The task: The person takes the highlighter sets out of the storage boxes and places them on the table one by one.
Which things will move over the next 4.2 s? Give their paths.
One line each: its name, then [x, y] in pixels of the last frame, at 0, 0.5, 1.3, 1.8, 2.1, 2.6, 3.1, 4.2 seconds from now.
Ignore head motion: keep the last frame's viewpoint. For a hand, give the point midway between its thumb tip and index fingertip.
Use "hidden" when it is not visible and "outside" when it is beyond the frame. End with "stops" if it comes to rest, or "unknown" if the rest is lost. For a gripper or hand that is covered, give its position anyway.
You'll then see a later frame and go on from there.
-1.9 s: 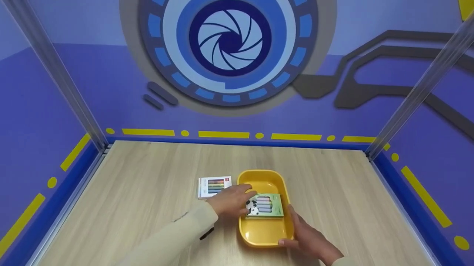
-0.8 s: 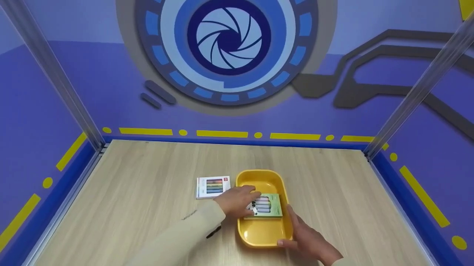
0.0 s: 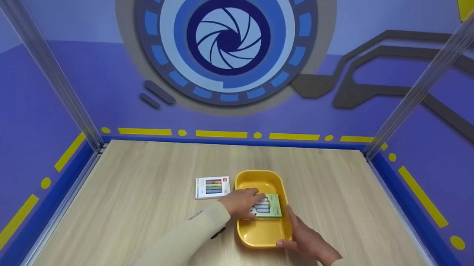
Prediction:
green panda highlighter box: [262, 205] [262, 206] [262, 206] [262, 203] [262, 203] [261, 203] [256, 203] [242, 203]

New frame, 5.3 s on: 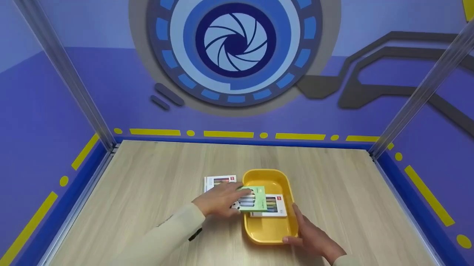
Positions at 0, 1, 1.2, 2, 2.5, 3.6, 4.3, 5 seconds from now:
green panda highlighter box: [247, 199] [242, 199] [241, 199] [238, 199] [234, 200] [224, 201] [223, 203] [223, 205]

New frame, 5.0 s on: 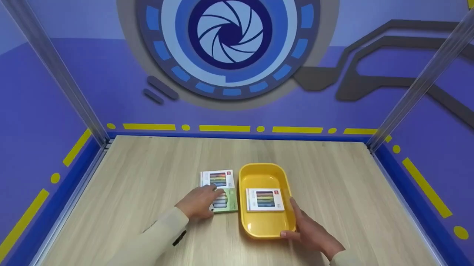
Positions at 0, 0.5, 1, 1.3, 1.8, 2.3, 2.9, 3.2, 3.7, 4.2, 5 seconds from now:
left hand: [221, 204] [220, 203] [218, 202] [216, 199] [220, 199] [219, 204] [231, 190] [237, 188] [257, 191] [261, 196] [265, 200]

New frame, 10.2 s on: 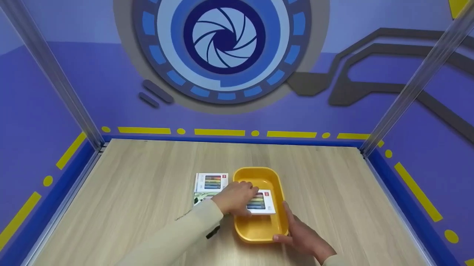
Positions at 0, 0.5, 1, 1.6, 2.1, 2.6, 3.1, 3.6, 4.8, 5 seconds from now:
white highlighter box: [255, 202] [252, 202] [250, 202] [247, 202] [245, 202] [241, 203] [237, 204] [234, 204] [225, 206] [222, 206]
left hand: [258, 206] [256, 206] [253, 207] [250, 207] [248, 207] [245, 207] [242, 208] [239, 207] [228, 208] [226, 208]

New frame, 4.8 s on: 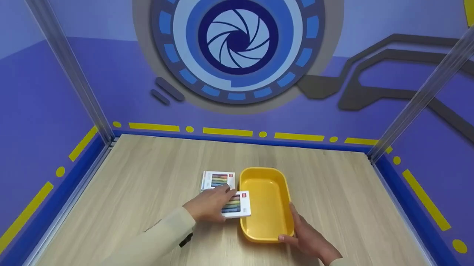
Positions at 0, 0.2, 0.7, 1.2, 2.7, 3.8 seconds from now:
white highlighter box: [231, 204] [229, 204] [224, 205] [219, 208] [217, 224] [216, 225]
left hand: [235, 207] [232, 207] [228, 208] [223, 211] [219, 226] [219, 227]

